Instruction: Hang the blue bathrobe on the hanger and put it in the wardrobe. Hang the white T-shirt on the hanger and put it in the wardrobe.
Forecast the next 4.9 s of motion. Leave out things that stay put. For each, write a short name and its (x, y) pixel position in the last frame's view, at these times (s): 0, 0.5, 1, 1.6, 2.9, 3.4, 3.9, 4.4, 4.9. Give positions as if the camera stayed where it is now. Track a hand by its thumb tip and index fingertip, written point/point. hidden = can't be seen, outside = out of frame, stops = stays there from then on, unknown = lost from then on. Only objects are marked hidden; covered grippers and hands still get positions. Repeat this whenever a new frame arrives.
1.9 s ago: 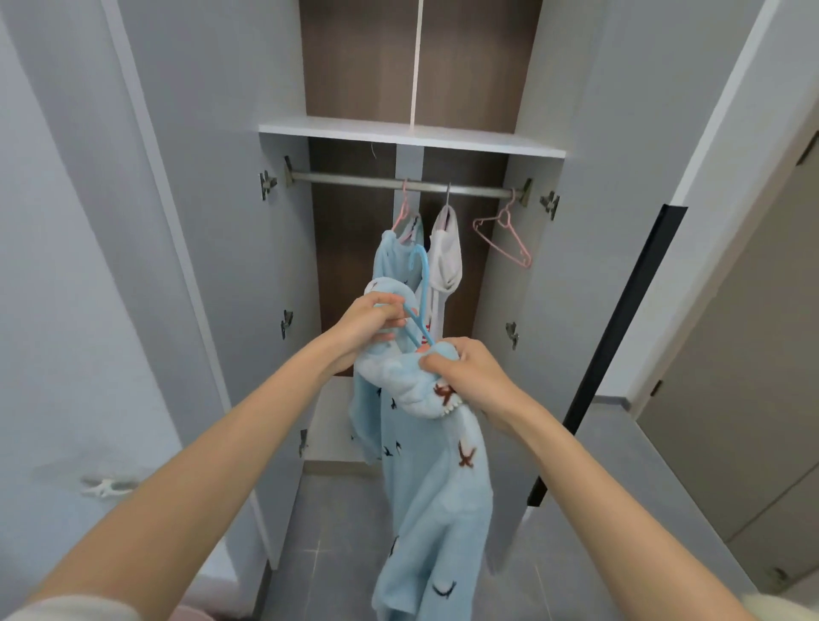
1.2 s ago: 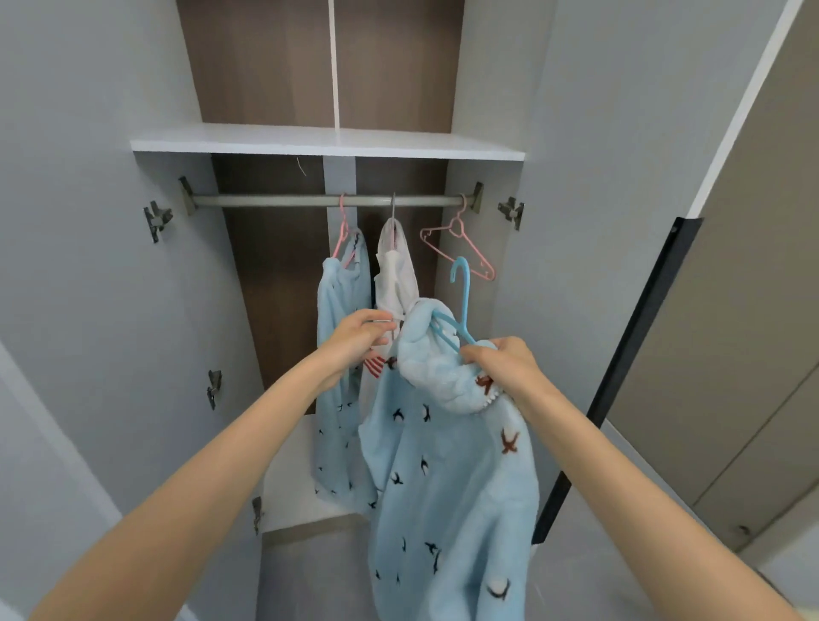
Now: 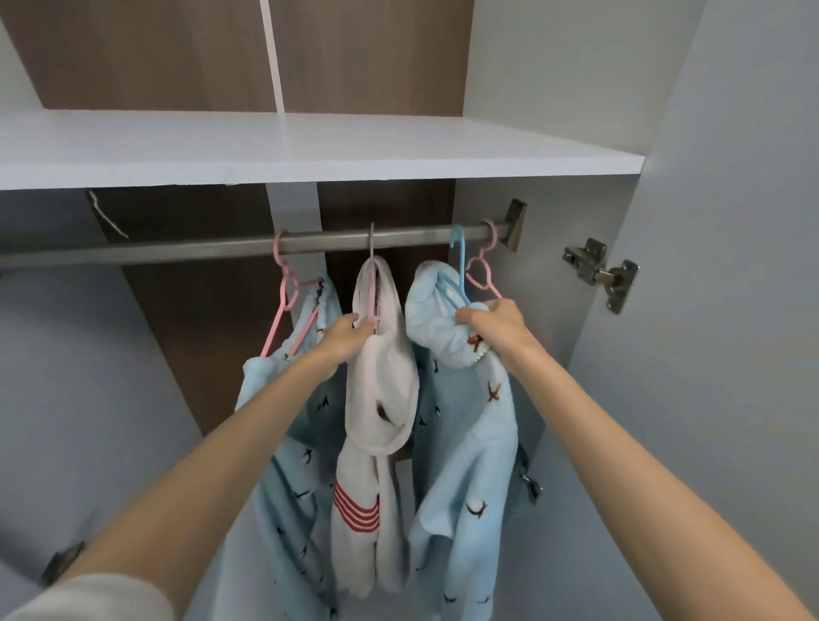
light blue bathrobe: (467, 429) (451, 385) (443, 397) (450, 390) hidden hidden hidden hidden hidden
light blue hanger: (462, 292) (445, 269) (443, 278) (444, 276) (440, 257) stops
white hoodie with red stripes: (377, 423) (380, 402) (368, 404) (370, 404) hidden hidden hidden hidden hidden
left hand: (377, 318)/(366, 317) (381, 317)/(367, 306) (373, 315)/(364, 309) (373, 315)/(358, 310) outside unknown
right hand: (459, 315)/(465, 324) (442, 286)/(450, 294) (439, 291)/(441, 300) (441, 294)/(455, 284) outside unknown

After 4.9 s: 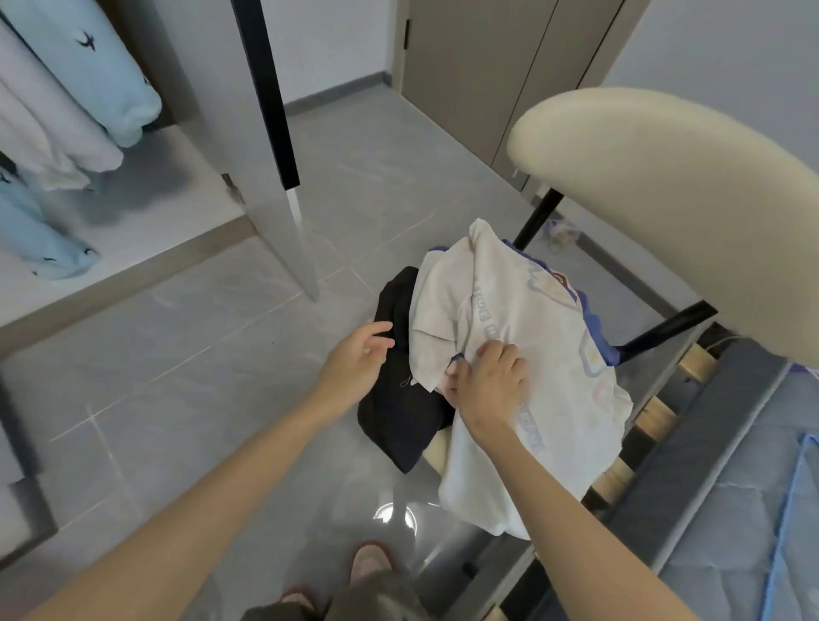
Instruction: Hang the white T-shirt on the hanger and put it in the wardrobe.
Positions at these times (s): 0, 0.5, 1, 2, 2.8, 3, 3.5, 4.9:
white T-shirt: (525, 371) (515, 419) (618, 616) outside outside outside outside outside
left hand: (380, 342)/(391, 324) (357, 413)/(374, 388) (453, 559)/(382, 423) unknown
right hand: (467, 356)/(489, 357) (538, 360)/(531, 361) outside outside unknown

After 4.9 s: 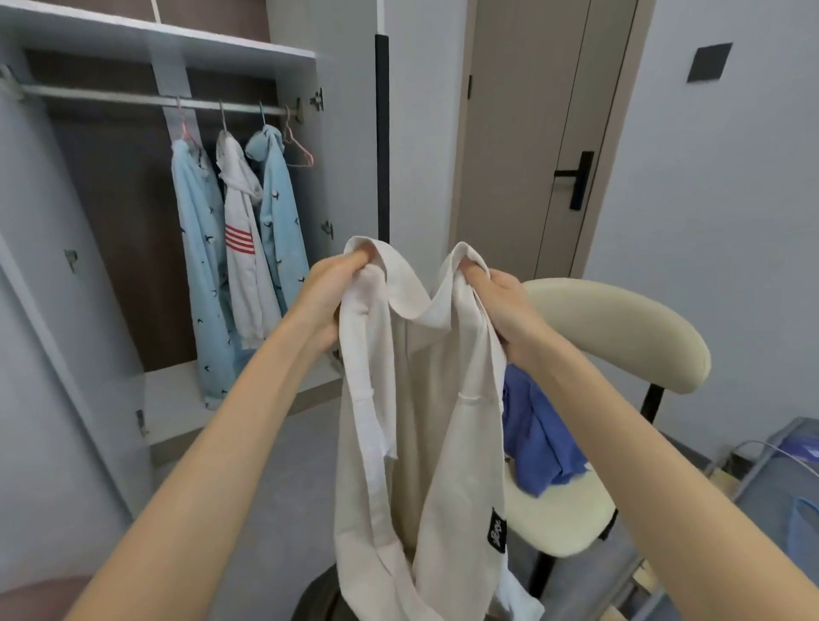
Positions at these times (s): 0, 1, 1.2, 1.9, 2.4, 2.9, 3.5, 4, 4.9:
white T-shirt: (422, 442) (533, 356) (528, 393) (520, 430) (518, 432) (521, 421) (516, 426) (519, 426) (517, 433)
left hand: (373, 247)/(385, 266) (510, 231)/(510, 220) (518, 282)/(515, 273) (503, 451)/(499, 414) (479, 406)/(480, 408) (497, 405)/(502, 380) (507, 496)/(488, 466) (479, 484)/(481, 473) (553, 487)/(554, 478)
right hand: (460, 262)/(456, 288) (616, 233)/(611, 218) (597, 291)/(600, 276) (541, 470)/(544, 442) (550, 468)/(550, 469) (610, 426)/(606, 426) (558, 505)/(539, 484) (589, 511)/(588, 509) (709, 569)/(713, 556)

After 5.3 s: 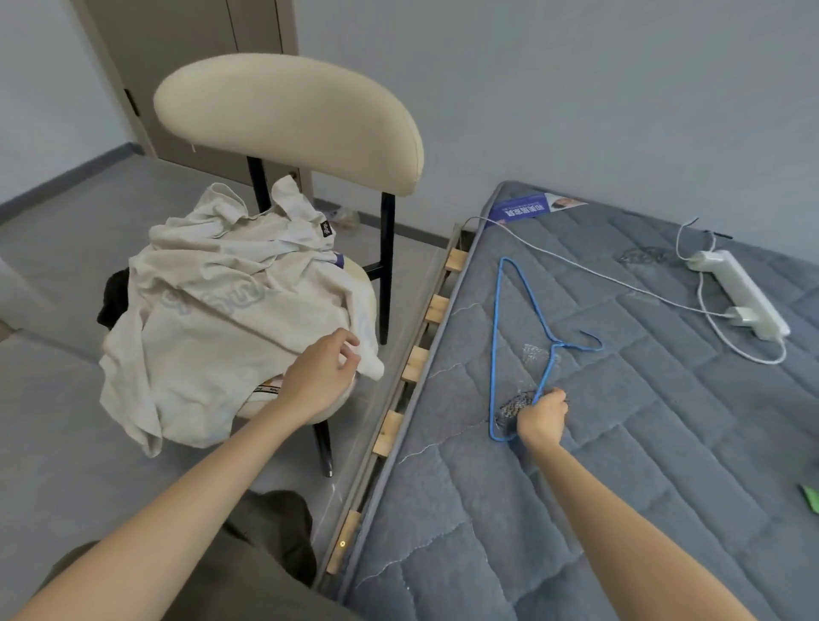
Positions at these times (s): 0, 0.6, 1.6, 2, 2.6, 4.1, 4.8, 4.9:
blue wire hanger: (531, 346) (520, 341) (455, 279) (343, 356) (303, 378) (341, 362) (345, 365) (351, 367)
left hand: (354, 349)/(356, 340) (372, 351)/(378, 344) (334, 300)/(335, 240) (312, 332)/(287, 265) (264, 373)/(282, 366) (218, 407)/(216, 396) (153, 364)/(157, 364) (154, 355)/(157, 357)
right hand: (532, 415)/(548, 404) (526, 400)/(516, 397) (495, 371)/(512, 428) (448, 415)/(491, 459) (318, 389)/(323, 394) (319, 325)/(320, 343) (336, 348)/(337, 361) (338, 353)/(341, 367)

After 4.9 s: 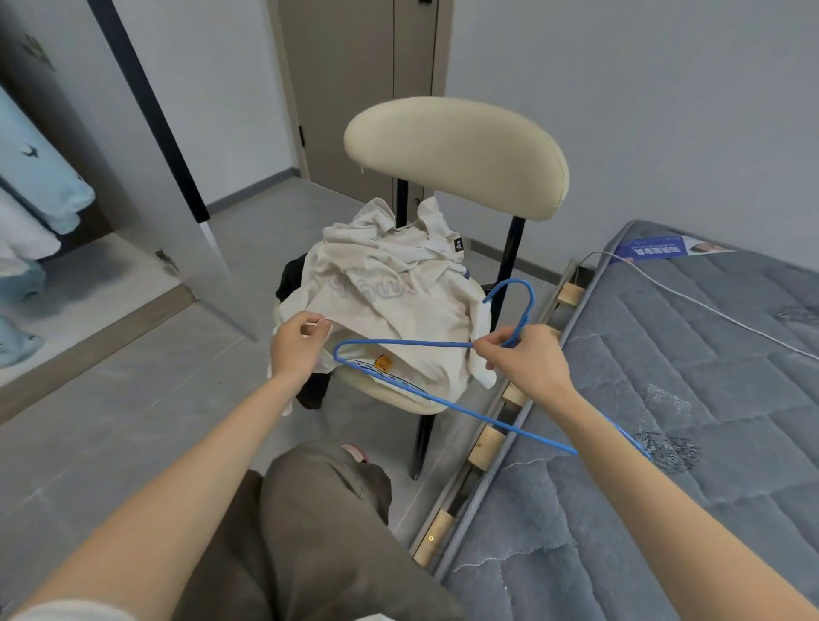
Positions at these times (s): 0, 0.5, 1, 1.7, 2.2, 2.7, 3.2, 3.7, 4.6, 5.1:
white T-shirt: (384, 301) (387, 298) (386, 296) (381, 294) (387, 288) (383, 283) (381, 284) (383, 268) (262, 100) outside
blue wire hanger: (473, 365) (463, 330) (448, 314) (440, 273) (431, 227) (386, 273) (389, 280) (394, 208) outside hidden
left hand: (327, 322)/(327, 323) (358, 302)/(358, 308) (387, 267)/(394, 285) (391, 251)/(383, 260) (371, 214)/(366, 226) (330, 255)/(337, 257) (326, 272)/(328, 274) (335, 209)/(346, 205) outside unknown
right hand: (478, 342)/(480, 355) (435, 311)/(428, 322) (430, 291)/(426, 307) (443, 279)/(469, 273) (401, 380)/(406, 340) (496, 357)/(477, 331) (505, 314)/(491, 303) (457, 251)/(425, 237) outside unknown

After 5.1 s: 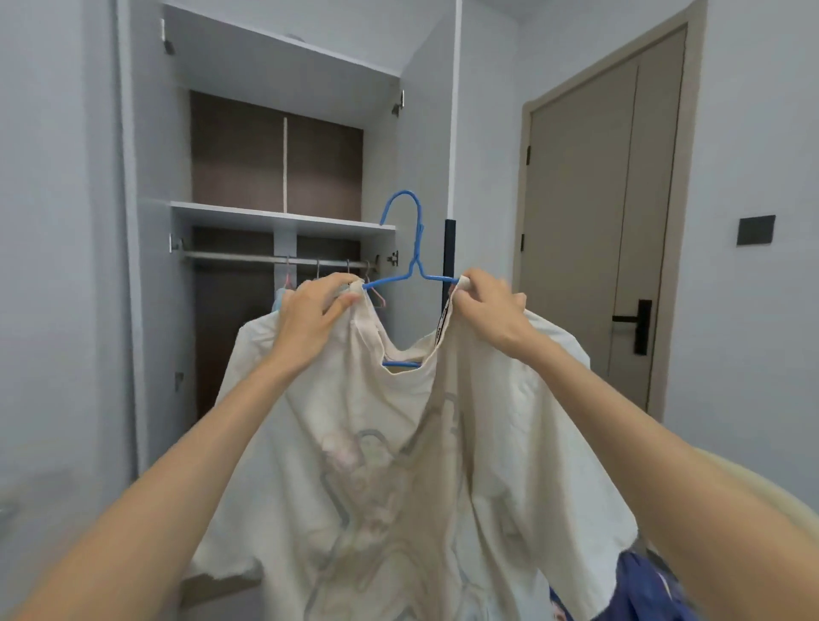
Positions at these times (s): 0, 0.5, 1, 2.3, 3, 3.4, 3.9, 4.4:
white T-shirt: (409, 467) (355, 493) (348, 499) (333, 538) (364, 522) (361, 413) (348, 300) (314, 320)
blue wire hanger: (415, 275) (373, 310) (370, 328) (344, 355) (369, 373) (349, 327) (322, 231) (297, 243)
left hand: (352, 285)/(359, 283) (280, 326)/(278, 339) (279, 323)/(294, 325) (307, 358)/(309, 364) (343, 374)/(347, 373) (329, 327)/(331, 332) (304, 238)/(310, 239) (271, 274)/(271, 271)
right hand: (462, 291)/(459, 302) (404, 316)/(412, 334) (401, 331)/(403, 344) (431, 386)/(445, 408) (415, 393)/(412, 406) (386, 340)/(386, 352) (342, 230)/(346, 238) (312, 257)/(309, 256)

